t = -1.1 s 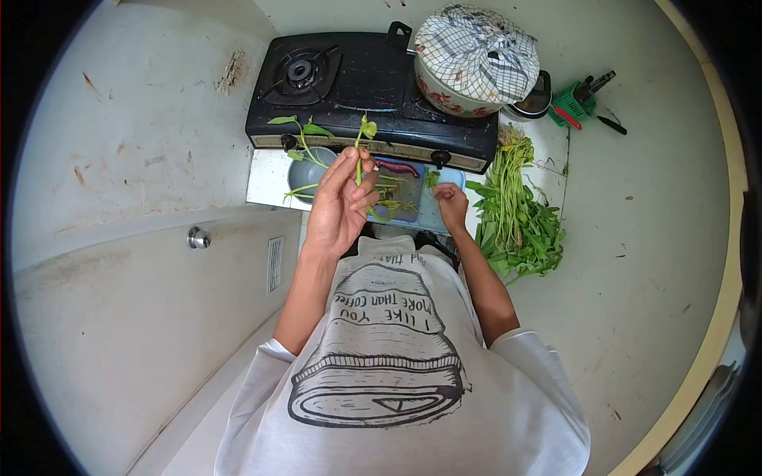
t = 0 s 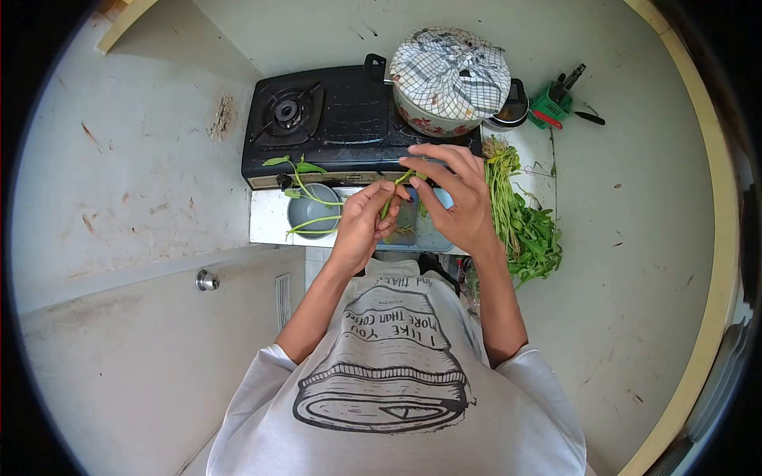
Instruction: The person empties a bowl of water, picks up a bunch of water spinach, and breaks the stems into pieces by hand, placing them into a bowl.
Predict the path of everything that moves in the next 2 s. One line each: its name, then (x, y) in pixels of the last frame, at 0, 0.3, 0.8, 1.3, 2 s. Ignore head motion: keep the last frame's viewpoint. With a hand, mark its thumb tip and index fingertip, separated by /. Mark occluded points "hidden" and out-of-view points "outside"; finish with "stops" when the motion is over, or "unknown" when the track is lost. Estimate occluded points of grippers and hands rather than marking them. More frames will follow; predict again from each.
small water spinach leaf piece: hidden hidden hidden (442, 201) (461, 197)
left hand: (390, 186)/(404, 197) (401, 188)/(414, 194) (421, 187)/(427, 184) (426, 201)/(425, 198) (397, 188)/(399, 189)
right hand: (421, 182)/(414, 164) (428, 181)/(429, 175) (438, 189)/(436, 184) (444, 200)/(448, 195) (462, 186)/(465, 180)

